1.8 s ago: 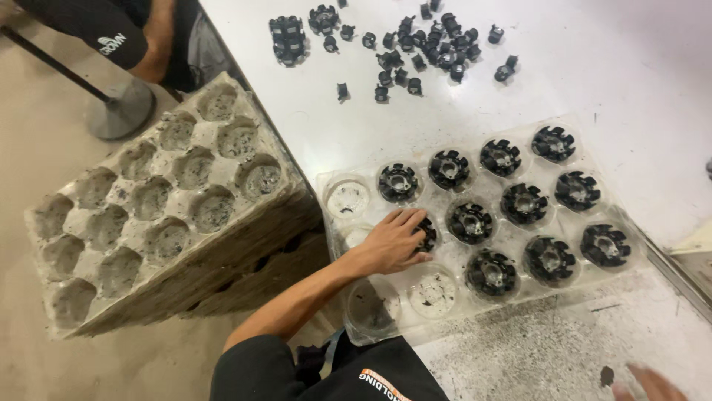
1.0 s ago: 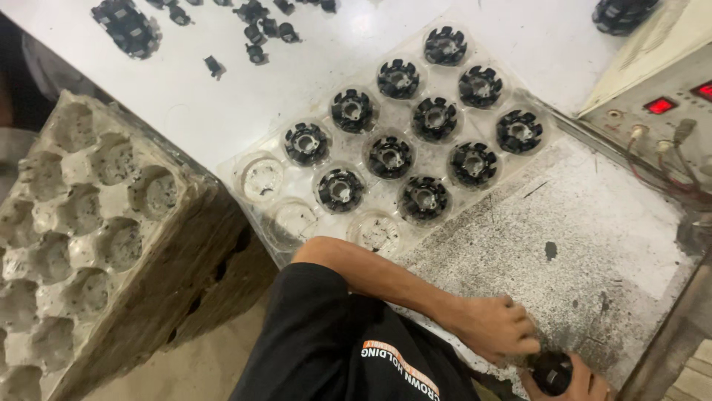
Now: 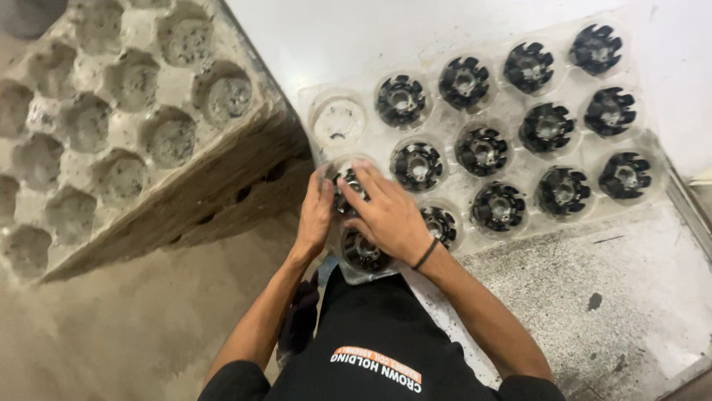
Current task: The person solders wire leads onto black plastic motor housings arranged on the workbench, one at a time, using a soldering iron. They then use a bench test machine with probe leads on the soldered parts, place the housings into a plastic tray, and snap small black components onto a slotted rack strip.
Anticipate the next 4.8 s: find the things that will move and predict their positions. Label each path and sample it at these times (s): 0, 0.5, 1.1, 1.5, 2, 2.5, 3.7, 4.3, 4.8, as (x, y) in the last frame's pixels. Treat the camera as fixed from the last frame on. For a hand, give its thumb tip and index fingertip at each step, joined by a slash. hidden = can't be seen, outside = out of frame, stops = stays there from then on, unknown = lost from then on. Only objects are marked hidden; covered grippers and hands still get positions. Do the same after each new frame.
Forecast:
clear plastic tray: (482, 153) (475, 149) (493, 79) (632, 4) outside stops
round black motor housing: (354, 189) (661, 7) stops
pile of small black bobbins: outside outside outside outside outside outside outside outside (464, 6)
left hand: (336, 184)/(332, 164) (345, 184)/(331, 170) (386, 119)/(376, 106) (551, 76)/(504, 73) outside outside outside outside outside
right hand: (349, 224)/(346, 182) (554, 199)/(602, 192) (591, 134)/(614, 119) (622, 152)/(646, 144) (562, 127)/(599, 115) (550, 130)/(583, 120) (543, 143)/(577, 134) (539, 138)/(574, 128) (521, 113)/(563, 91)

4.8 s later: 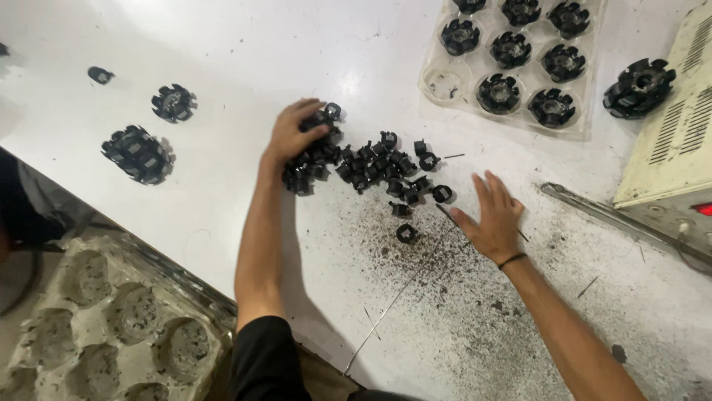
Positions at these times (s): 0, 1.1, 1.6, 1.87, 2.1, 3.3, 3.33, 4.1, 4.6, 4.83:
pile of small black bobbins: (356, 162) (456, 228) (609, 319) outside stops
small black bobbin: hidden hidden hidden hidden hidden (572, 311) (564, 309) (546, 305) (545, 312) (545, 301)
small black bobbin: hidden hidden hidden hidden hidden (628, 331) (627, 332) (547, 346) (546, 328) (545, 320)
left hand: (331, 130)/(328, 101) (434, 173)/(432, 156) (593, 273)/(584, 239) (436, 334)/(450, 297) (389, 236)/(385, 213) (568, 324)/(594, 307) (561, 320)/(587, 306) (545, 305)/(556, 299) (539, 329)/(565, 310) (530, 331)/(547, 314)
right hand: (448, 211)/(471, 175) (445, 192)/(439, 163) (609, 291)/(620, 257) outside/(585, 378) outside/(552, 359) (615, 338)/(610, 322) (612, 340)/(606, 325) (542, 351)/(545, 355) (622, 297)/(647, 291) (557, 329)/(581, 333)

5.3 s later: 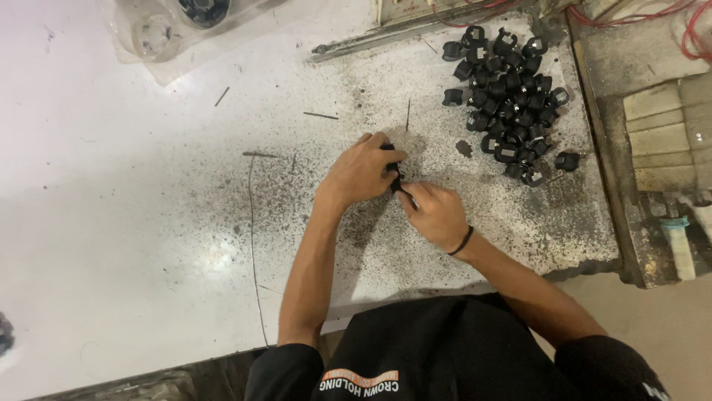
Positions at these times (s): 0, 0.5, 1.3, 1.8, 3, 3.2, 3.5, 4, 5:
small black bobbin: hidden (425, 153) (399, 200) (398, 197) hidden hidden (401, 200) stops
small black bobbin: hidden hidden hidden (443, 174) (402, 208) (401, 210) hidden hidden (404, 215)
small black bobbin: hidden hidden hidden hidden (471, 139) (456, 151) (438, 192) (406, 230) (409, 228)
small black bobbin: hidden hidden hidden hidden hidden hidden (540, 176) (540, 176) (450, 213)
left hand: (391, 175)/(404, 156) (395, 195)/(407, 157) (399, 203)/(412, 153) (399, 212)/(412, 151) (396, 224)/(417, 153) (399, 226)/(411, 153) (395, 220)/(402, 205) (398, 220)/(400, 215) (403, 243)/(407, 232)
right hand: (398, 196)/(403, 192) (432, 153)/(430, 143) (463, 147)/(454, 131) (459, 182)/(445, 167) (471, 151)/(465, 133) (461, 164)/(451, 146) (434, 201)/(435, 181) (410, 248)/(412, 241) (425, 215)/(429, 198)

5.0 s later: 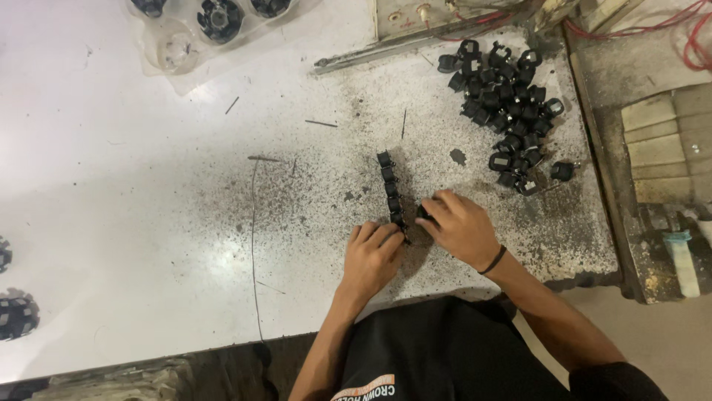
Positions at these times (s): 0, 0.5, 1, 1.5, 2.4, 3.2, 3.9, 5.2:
small black bobbin: (425, 212) (420, 223) (406, 255) (408, 252) hidden (400, 239) stops
small black bobbin: hidden hidden (500, 164) (488, 169) (409, 267) (402, 254) stops
small black bobbin: hidden hidden hidden hidden hidden (413, 158) (387, 143) hidden
small black bobbin: hidden hidden hidden hidden hidden hidden (455, 124) (405, 137)
left hand: (398, 247)/(401, 236) (396, 246)/(399, 241) (396, 246)/(400, 241) (400, 261)/(401, 253) (398, 267)/(404, 257) (371, 147)/(377, 138) (386, 146)/(389, 129) (403, 137)/(409, 121)
right hand: (422, 221)/(426, 205) (425, 250)/(428, 229) (413, 268)/(416, 259) (493, 177)/(499, 164) (505, 200)/(510, 185) (423, 164)/(429, 164) (457, 131)/(457, 123) (434, 185)/(444, 159)

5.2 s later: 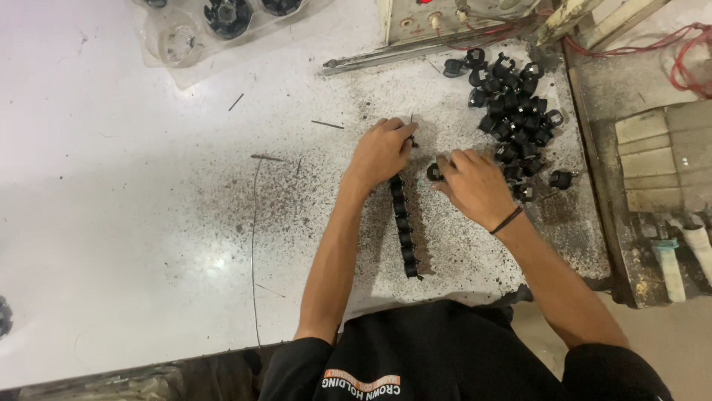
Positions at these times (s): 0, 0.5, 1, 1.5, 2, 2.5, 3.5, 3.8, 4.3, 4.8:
small black bobbin: (435, 172) (415, 158) stops
small black bobbin: hidden hidden (463, 111) (416, 173) stops
small black bobbin: hidden hidden hidden hidden (454, 172) (419, 188) stops
small black bobbin: hidden hidden hidden hidden hidden hidden hidden (462, 166) (422, 223) (420, 220)
left hand: (408, 142)/(413, 126) (409, 145)/(417, 133) (409, 167)/(422, 138) (408, 166)/(422, 144) (411, 167)/(420, 126) (412, 181)/(424, 150) (418, 198)/(426, 146) (417, 219)/(435, 142) (419, 219)/(432, 144) (418, 221)/(427, 156)
right hand: (436, 190)/(446, 165) (418, 161)/(426, 150) (461, 116)/(463, 109) (431, 160)/(443, 163) (450, 185)/(456, 165) (421, 197)/(429, 194) (481, 172)/(486, 162) (477, 180)/(470, 170) (428, 239)/(433, 233) (488, 196)/(481, 191)

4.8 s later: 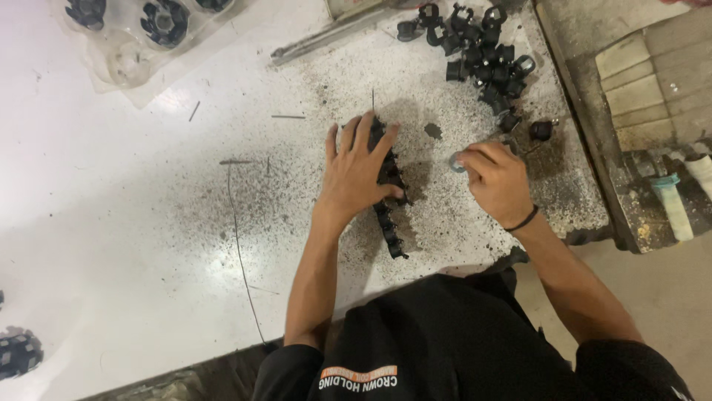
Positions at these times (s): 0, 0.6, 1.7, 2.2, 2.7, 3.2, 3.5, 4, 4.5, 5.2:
small black bobbin: (459, 163) (411, 221) (409, 212) hidden hidden hidden hidden (402, 200) stops
small black bobbin: hidden (503, 151) (503, 151) (503, 151) (446, 216) (420, 223) (415, 222) (414, 229) hidden hidden
small black bobbin: hidden hidden hidden hidden hidden hidden hidden (457, 202) (425, 255) hidden
small black bobbin: (541, 130) (541, 130) (541, 130) (541, 130) (541, 130) (541, 130) (541, 130) (541, 130) (541, 130) (479, 155)
left hand: (398, 197)/(394, 129) (400, 206)/(401, 203) (401, 205)/(403, 200) (405, 220)/(409, 214) (410, 218)/(410, 213) (412, 220)/(412, 214) (404, 218)/(412, 206) (407, 240)/(404, 231) (415, 239)/(415, 232) (422, 256)/(426, 246)
right hand: (466, 158)/(458, 155) (417, 230)/(423, 224) (413, 221)/(420, 219) (489, 161)/(506, 159) (457, 219)/(460, 212) (428, 231)/(432, 229) (495, 141)/(503, 127) (458, 209)/(457, 191) (436, 259)/(437, 251) (471, 165)/(489, 151)

